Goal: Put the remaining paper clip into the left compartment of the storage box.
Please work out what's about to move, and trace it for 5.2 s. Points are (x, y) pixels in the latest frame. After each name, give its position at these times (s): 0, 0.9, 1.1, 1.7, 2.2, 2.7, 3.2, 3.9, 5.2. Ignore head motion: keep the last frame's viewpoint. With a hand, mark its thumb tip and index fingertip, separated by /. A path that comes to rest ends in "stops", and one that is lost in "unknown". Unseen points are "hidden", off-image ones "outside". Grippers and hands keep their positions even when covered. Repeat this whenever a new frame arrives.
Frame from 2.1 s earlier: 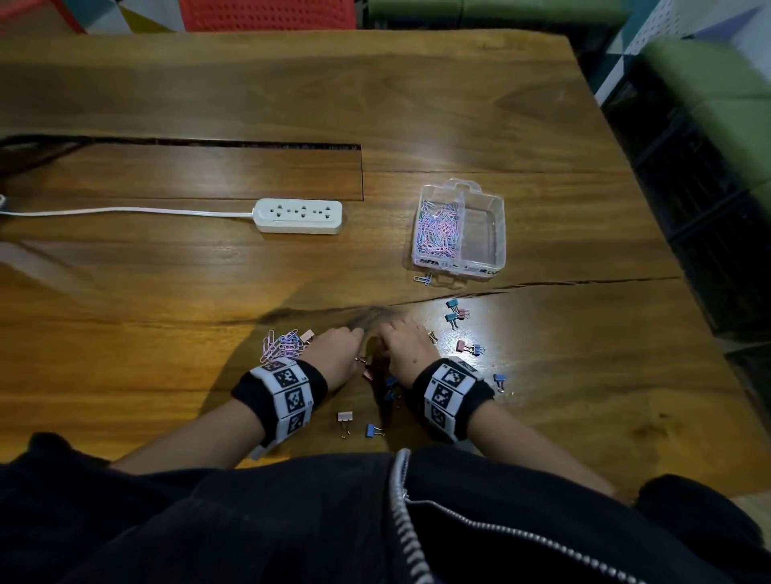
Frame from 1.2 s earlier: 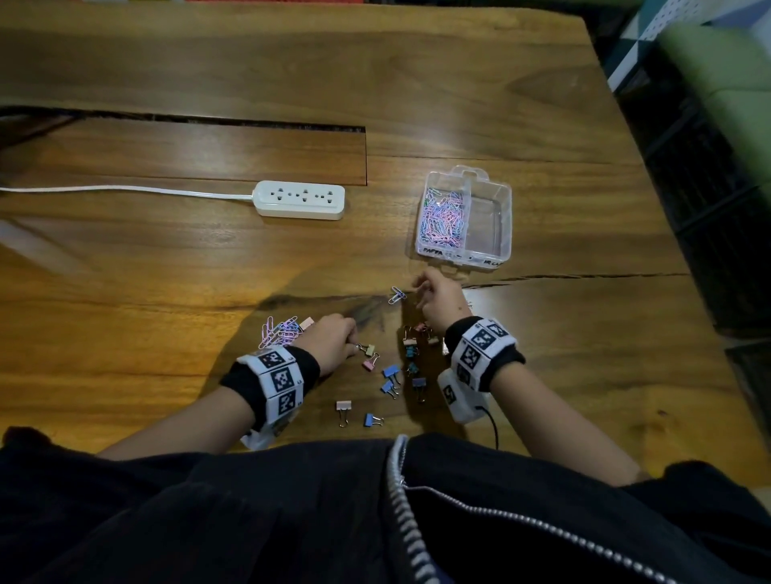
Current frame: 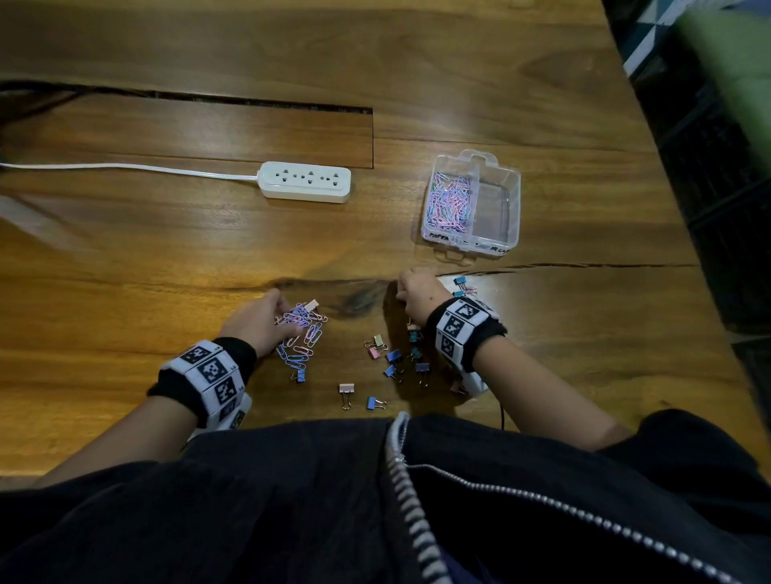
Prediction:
bunch of pastel paper clips: (298, 331) (299, 342) (305, 342) (305, 331) (305, 332) (299, 333) (275, 313) (311, 313) hidden
left hand: (303, 327)/(284, 310) (295, 287)/(292, 309) (308, 324)/(268, 311) (311, 310)/(304, 322) (296, 300)/(292, 316) (293, 347)/(276, 344) (289, 283)/(286, 298) (321, 323)/(309, 310) (310, 338)/(300, 342)
right hand: (399, 291)/(399, 286) (342, 322)/(349, 309) (354, 319)/(351, 310) (322, 354)/(326, 330) (329, 337)/(328, 321) (353, 313)/(350, 310) (339, 291)/(330, 307) (351, 315)/(355, 318) (353, 317)/(358, 314)

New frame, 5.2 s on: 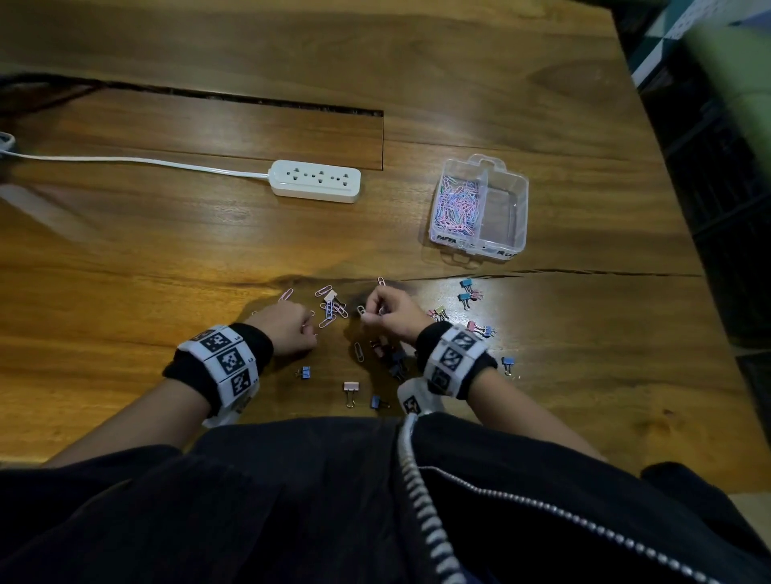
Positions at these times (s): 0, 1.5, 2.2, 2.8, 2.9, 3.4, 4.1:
small bunch of pastel paper clips: (330, 309) (330, 309) (330, 309) (330, 309) (330, 309) (330, 309) (338, 289)
left hand: (317, 334)/(308, 338) (271, 310)/(263, 325) (400, 237)/(403, 233) (420, 207)/(417, 209) (371, 242)/(374, 232) (328, 335)/(310, 296) (323, 287)/(332, 297)
right hand: (361, 315)/(366, 311) (399, 268)/(397, 280) (445, 226)/(455, 239) (465, 221)/(457, 220) (430, 255)/(425, 253) (344, 328)/(334, 290) (375, 312)/(361, 289)

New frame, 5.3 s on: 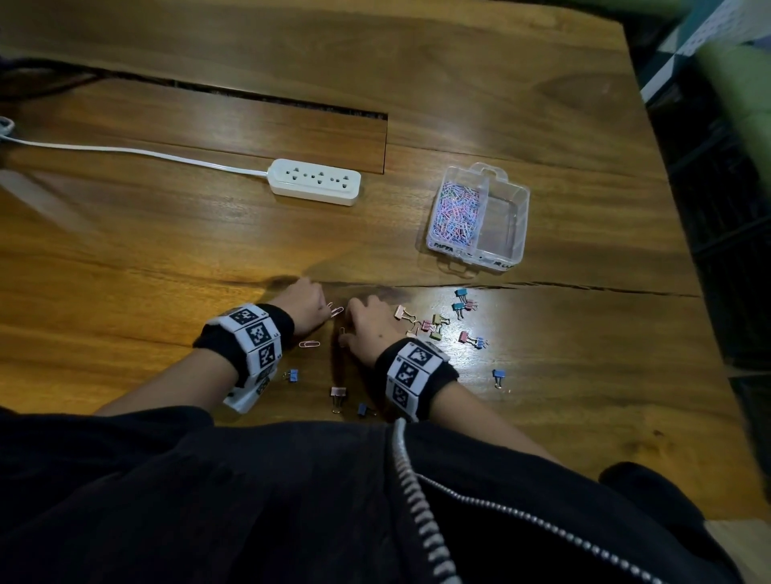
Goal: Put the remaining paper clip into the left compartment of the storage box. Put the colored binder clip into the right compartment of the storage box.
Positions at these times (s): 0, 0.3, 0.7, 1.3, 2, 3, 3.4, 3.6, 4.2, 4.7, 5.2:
small bunch of pastel paper clips: (330, 308) (303, 302) hidden hidden (356, 292) hidden hidden hidden hidden hidden hidden
blue binder clip: (499, 374) (499, 374) (499, 374) (499, 374) hidden hidden (448, 367) (446, 365) hidden hidden hidden
small blue binder clip: (293, 376) (293, 376) (293, 376) (293, 376) (293, 376) (293, 376) (318, 372) (357, 375) hidden hidden hidden
teal binder clip: (252, 354) (252, 354) (252, 354) (252, 354) (252, 354) (252, 354) (309, 359) (362, 364) hidden hidden hidden
blue binder clip: (388, 362) (388, 362) (388, 362) (388, 362) (388, 362) (388, 362) (388, 362) (388, 362) (419, 351) hidden hidden
blue binder clip: (416, 374) (416, 374) (416, 374) (416, 374) (416, 374) (416, 374) (416, 374) (416, 374) (434, 351) hidden hidden
left hand: (330, 303)/(324, 310) (310, 287)/(308, 285) (321, 330)/(315, 328) (307, 311)/(304, 313) (373, 278)/(381, 280) (262, 335)/(262, 291) (305, 370)/(309, 342) (338, 423)/(350, 340) (412, 391)/(426, 311) (412, 330)/(433, 317) (423, 329)/(433, 320)
right hand: (344, 330)/(350, 309) (350, 335)/(343, 320) (346, 345)/(343, 326) (348, 272)/(349, 286) (443, 268)/(428, 267) (501, 369)/(502, 336) (441, 384)/(456, 335) (423, 421)/(450, 356) (440, 369)/(469, 308) (447, 344)/(450, 333) (470, 337)/(471, 332)

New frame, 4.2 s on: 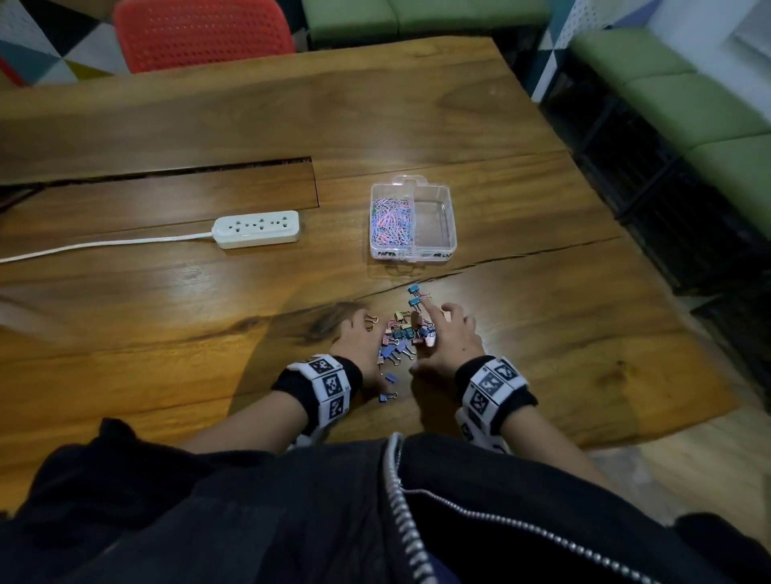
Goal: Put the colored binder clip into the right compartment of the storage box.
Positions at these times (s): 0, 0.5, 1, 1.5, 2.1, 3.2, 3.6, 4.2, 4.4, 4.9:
left hand: (391, 388)/(385, 314) (377, 334)/(394, 317) (385, 330)/(394, 320) (385, 329)/(385, 327) (429, 235)/(433, 220) (382, 341)/(386, 340) (383, 334)/(388, 332) (420, 270)/(429, 263) (396, 353)/(416, 317) (401, 347)/(408, 332)
right hand: (411, 361)/(422, 299) (411, 337)/(412, 326) (430, 324)/(428, 319) (440, 237)/(437, 235) (422, 320)/(419, 314) (433, 337)/(434, 286) (426, 347)/(421, 334) (432, 344)/(434, 342) (443, 339)/(440, 335) (447, 225)/(447, 222)

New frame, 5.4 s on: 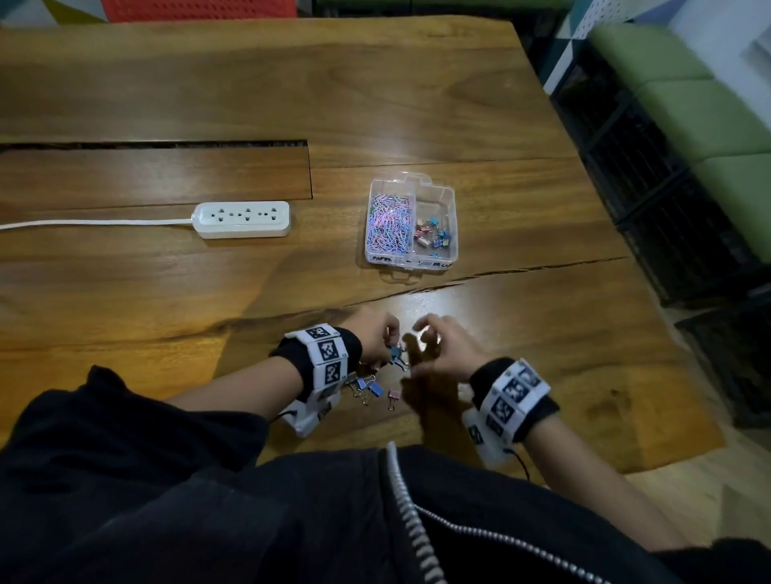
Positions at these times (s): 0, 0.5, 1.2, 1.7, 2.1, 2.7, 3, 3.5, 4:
bunch of colored binder clips: (385, 368) (363, 378) (370, 388) (376, 395) (376, 395) (372, 391) (385, 386) (414, 310) (442, 237)
left hand: (389, 353)/(395, 346) (428, 256)/(429, 248) (355, 391)/(385, 349) (357, 377)/(363, 373) (372, 377)/(373, 359) (357, 382)/(364, 371) (359, 383)/(363, 377) (359, 360)/(364, 360) (437, 229)/(439, 221)
right hand: (414, 365)/(413, 328) (392, 403)/(382, 356) (383, 402)/(380, 362) (396, 386)/(393, 372) (436, 249)/(435, 240) (376, 413)/(359, 378) (383, 396)/(367, 373) (398, 374)/(395, 361) (453, 225)/(449, 224)

